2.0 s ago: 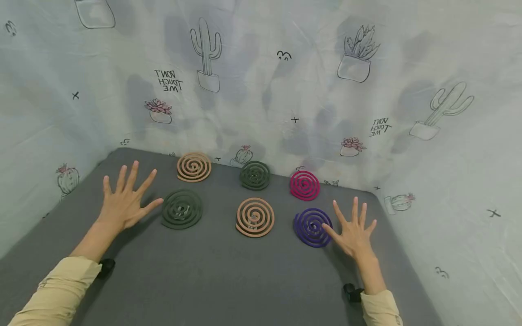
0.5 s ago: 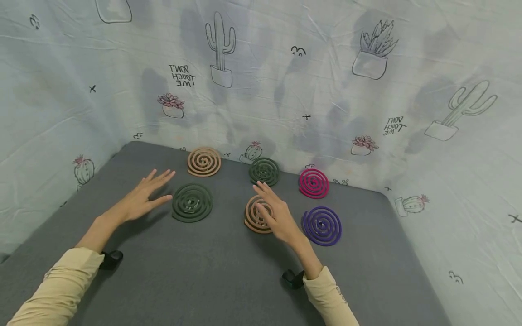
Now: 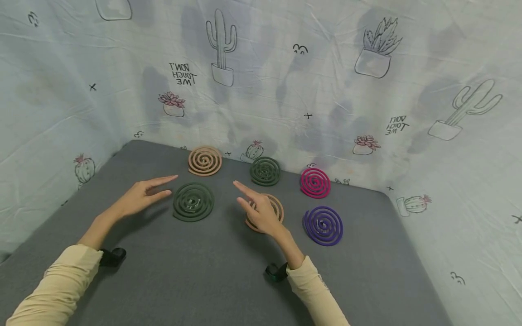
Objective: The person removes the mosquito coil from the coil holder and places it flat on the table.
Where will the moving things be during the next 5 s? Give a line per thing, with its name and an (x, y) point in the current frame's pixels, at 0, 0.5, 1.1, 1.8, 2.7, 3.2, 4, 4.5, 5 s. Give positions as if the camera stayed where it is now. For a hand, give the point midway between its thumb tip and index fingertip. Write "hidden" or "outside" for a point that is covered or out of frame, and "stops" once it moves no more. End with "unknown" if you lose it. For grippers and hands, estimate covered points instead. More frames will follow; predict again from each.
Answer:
left hand: (168, 185) (170, 189) (170, 195) stops
right hand: (233, 192) (218, 192) (210, 197) (205, 201) stops

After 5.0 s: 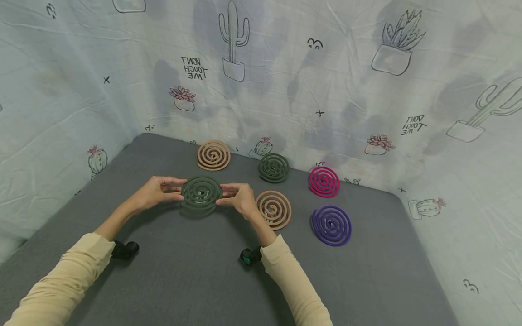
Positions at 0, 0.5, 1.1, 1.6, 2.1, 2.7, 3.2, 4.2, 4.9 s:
dark green mosquito coil: (201, 194) (199, 196) (196, 201) (195, 204) (193, 211) (190, 218) (189, 220) (190, 223) (192, 224)
left hand: (180, 191) (177, 195) (174, 200) (173, 203) (171, 208) (168, 213) (168, 218) stops
right hand: (214, 195) (212, 198) (210, 204) (209, 207) (208, 211) (205, 217) (204, 220) (203, 224) (204, 225)

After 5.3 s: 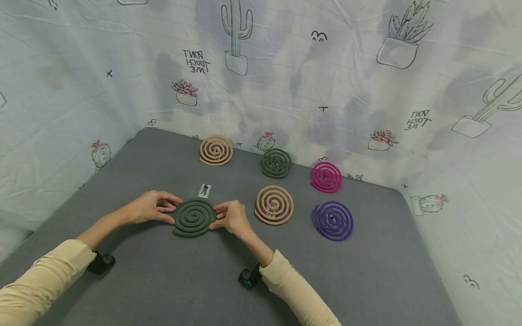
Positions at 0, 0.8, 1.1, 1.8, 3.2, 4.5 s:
left hand: (173, 214) (172, 211) (175, 206) (215, 202) (255, 200) (258, 199)
right hand: (206, 219) (208, 218) (210, 215) (234, 215) (290, 209) (288, 210)

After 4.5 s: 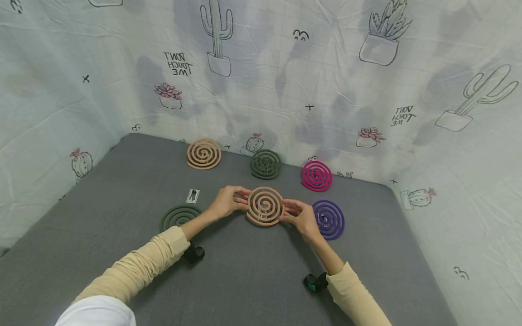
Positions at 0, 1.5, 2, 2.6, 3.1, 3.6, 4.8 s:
tan mosquito coil: (265, 206) (265, 206) (265, 204) (266, 208) (266, 215) (267, 221) (266, 234)
left hand: (247, 202) (247, 202) (247, 202) (247, 207) (248, 214) (248, 221) (245, 235)
right hand: (278, 211) (278, 211) (278, 210) (280, 213) (279, 219) (281, 225) (279, 238)

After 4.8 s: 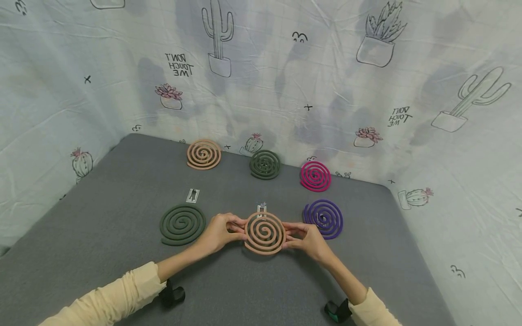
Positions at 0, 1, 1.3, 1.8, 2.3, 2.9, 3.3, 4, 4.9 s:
left hand: (245, 233) (244, 237) (243, 238) (243, 238) (245, 238) (245, 238) (245, 238) (244, 238) (280, 223)
right hand: (279, 237) (277, 242) (276, 244) (276, 245) (277, 245) (277, 245) (276, 245) (276, 246) (314, 235)

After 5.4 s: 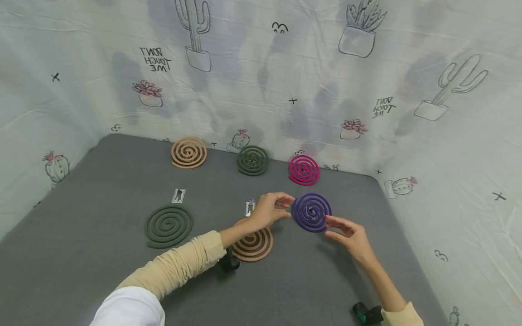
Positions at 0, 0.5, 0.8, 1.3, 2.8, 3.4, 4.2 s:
left hand: (290, 210) (297, 204) (299, 205) (299, 207) (300, 203) (300, 200) (300, 206)
right hand: (326, 228) (335, 220) (335, 217) (330, 222) (330, 216) (330, 215) (335, 219)

